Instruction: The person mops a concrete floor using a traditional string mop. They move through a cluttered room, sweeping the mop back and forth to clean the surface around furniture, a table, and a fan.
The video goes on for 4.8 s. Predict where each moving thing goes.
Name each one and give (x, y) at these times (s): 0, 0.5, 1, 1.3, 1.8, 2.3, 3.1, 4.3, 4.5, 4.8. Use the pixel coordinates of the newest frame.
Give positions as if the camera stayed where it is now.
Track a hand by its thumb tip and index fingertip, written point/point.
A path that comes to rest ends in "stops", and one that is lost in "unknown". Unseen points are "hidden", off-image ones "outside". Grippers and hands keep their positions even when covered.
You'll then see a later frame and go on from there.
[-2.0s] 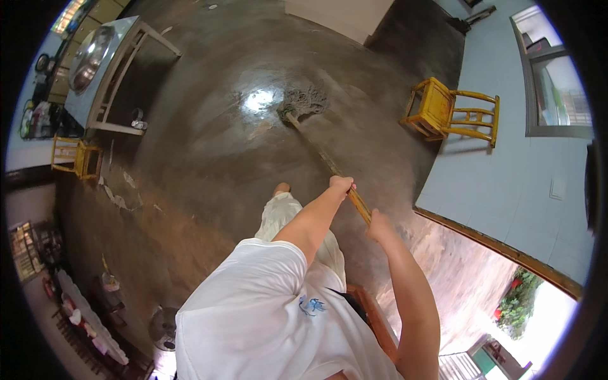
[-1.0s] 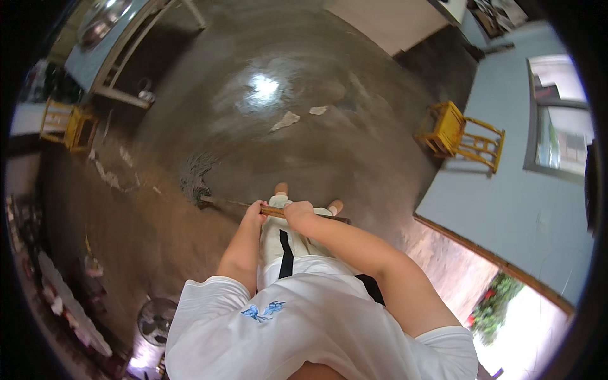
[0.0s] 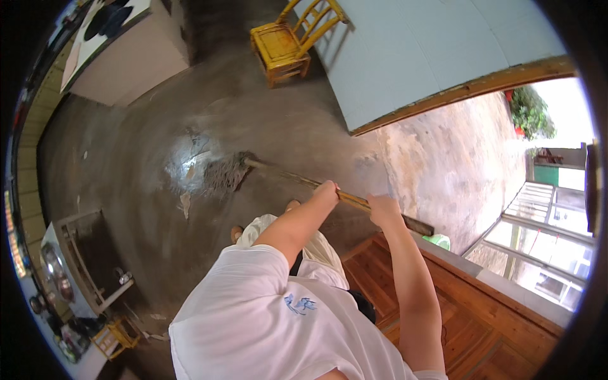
wooden-handled string mop: (302, 179) (324, 183) (242, 216) (189, 242) (205, 276) (269, 242) (377, 238) (197, 229) (159, 220) (110, 214)
left hand: (331, 186)/(330, 186) (350, 224)/(348, 223) (272, 225)/(272, 225) (214, 238)/(214, 238) (227, 265)/(225, 267) (287, 235)/(285, 236) (367, 264)/(362, 267) (229, 252)/(228, 252) (188, 231)/(188, 231) (134, 213)/(136, 214)
right hand: (371, 212)/(371, 203) (353, 272)/(363, 265) (273, 277)/(278, 273) (216, 284)/(219, 276) (239, 313)/(242, 306) (317, 289)/(318, 283) (358, 309)/(365, 308) (224, 301)/(228, 297) (180, 277)/(184, 268) (121, 239)/(124, 236)

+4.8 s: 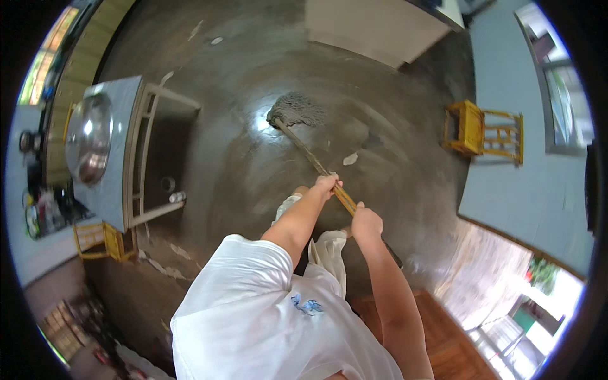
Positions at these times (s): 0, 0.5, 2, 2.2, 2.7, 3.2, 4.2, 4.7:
wooden-handled string mop: (312, 159) (243, 203) (185, 127) (187, 98) (196, 96) (216, 137) (245, 33) outside
left hand: (337, 179)/(337, 181) (275, 202)/(277, 203) (211, 104)/(213, 105) (210, 85)/(213, 87) (220, 82)/(223, 85) (234, 125)/(237, 126) (277, 33)/(279, 31) outside
right hand: (360, 215)/(361, 213) (303, 224)/(304, 221) (218, 81)/(218, 79) (220, 70)/(222, 67) (230, 68)/(232, 63) (244, 103)/(242, 99) outside/(275, 2) outside

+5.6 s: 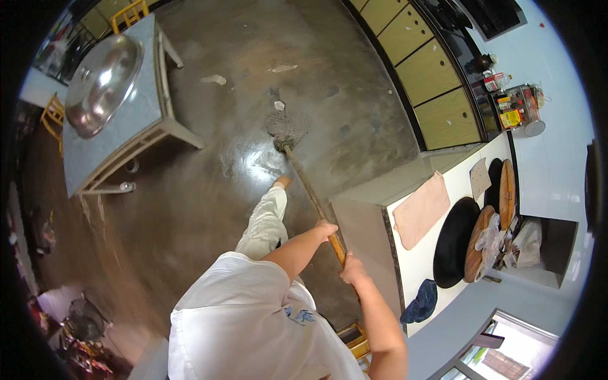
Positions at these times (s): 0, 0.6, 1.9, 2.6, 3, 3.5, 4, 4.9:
wooden-handled string mop: (310, 190) (219, 230) (127, 294) (72, 246) (68, 216) (83, 229) (77, 247) (58, 259)
left hand: (337, 227)/(332, 228) (266, 235)/(268, 236) (133, 273)/(133, 274) (82, 229)/(81, 232) (82, 205)/(81, 208) (98, 237)/(101, 241) (91, 258)/(92, 259) (72, 267)/(72, 268)
right hand: (339, 272)/(349, 259) (271, 283)/(270, 271) (118, 272)/(118, 268) (57, 225)/(58, 222) (64, 218)/(66, 215) (85, 277)/(88, 278) (76, 290)/(79, 288) (59, 292)/(60, 289)

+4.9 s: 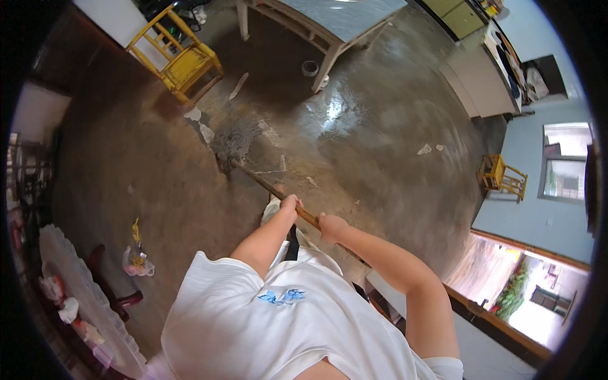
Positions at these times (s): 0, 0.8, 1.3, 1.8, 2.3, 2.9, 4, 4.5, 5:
wooden-handled string mop: (273, 190) (361, 221) (364, 260) (301, 294) (261, 299) (321, 244) (234, 288) (210, 289) (239, 227)
left hand: (295, 198)/(295, 199) (351, 239)/(351, 240) (346, 269)/(342, 269) (277, 295)/(276, 290) (227, 296)/(225, 293) (300, 245)/(298, 245) (223, 279)/(221, 277) (198, 276)/(198, 275) (230, 223)/(229, 221)
right hand: (326, 234)/(324, 224) (360, 288)/(357, 289) (328, 291)/(328, 295) (248, 306)/(247, 310) (199, 299)/(198, 303) (276, 256)/(272, 263) (180, 294)/(175, 296) (169, 272)/(166, 270) (186, 207)/(184, 205)

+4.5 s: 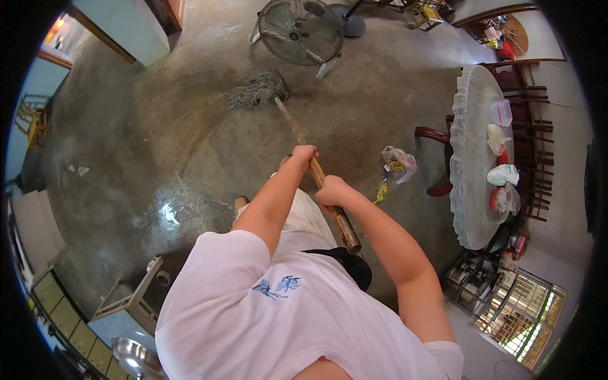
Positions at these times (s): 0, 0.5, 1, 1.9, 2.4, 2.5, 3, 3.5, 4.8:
wooden-handled string mop: (299, 137) (225, 200) (235, 249) (355, 162) (398, 161) (397, 166) (361, 205) (265, 254) (302, 170)
left hand: (315, 149)/(314, 150) (243, 196)/(243, 198) (248, 233)/(249, 233) (364, 171)/(363, 172) (401, 186)/(401, 188) (399, 190)/(400, 193) (366, 210)/(367, 212) (276, 235)/(278, 236) (308, 164)/(307, 167)
right hand: (323, 197)/(326, 199) (260, 256)/(262, 256) (285, 282)/(287, 281) (405, 211)/(410, 211) (416, 218)/(419, 220) (415, 223)/(417, 224) (392, 256)/(396, 256) (315, 283)/(319, 283) (367, 183)/(367, 183)

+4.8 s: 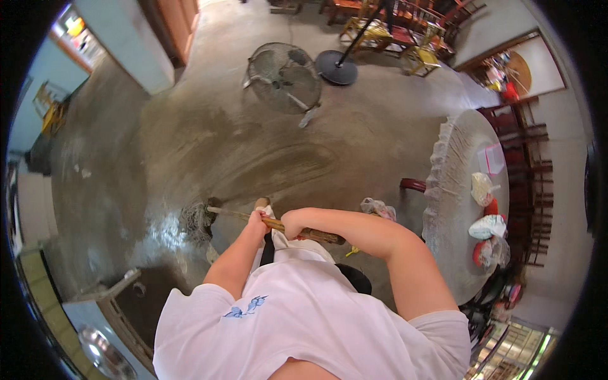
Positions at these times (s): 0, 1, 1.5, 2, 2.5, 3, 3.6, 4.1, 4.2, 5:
wooden-handled string mop: (247, 216) (391, 135) (406, 94) (410, 71) (436, 65) (446, 66) (465, 74) (466, 70) (466, 69) (474, 66)
left hand: (263, 210)/(261, 213) (388, 148)/(388, 147) (401, 106)/(401, 105) (399, 81)/(399, 80) (424, 70)/(426, 70) (430, 75)/(430, 74) (454, 76)/(453, 76) (461, 76)/(462, 75) (461, 75)/(462, 74) (470, 72)/(470, 71)
right hand: (295, 235)/(297, 235) (438, 153)/(442, 154) (446, 100)/(448, 100) (440, 70)/(441, 70) (453, 65)/(454, 64) (464, 61)/(466, 61) (479, 74)/(481, 74) (482, 72)/(480, 71) (482, 71)/(480, 70) (487, 68)/(485, 67)

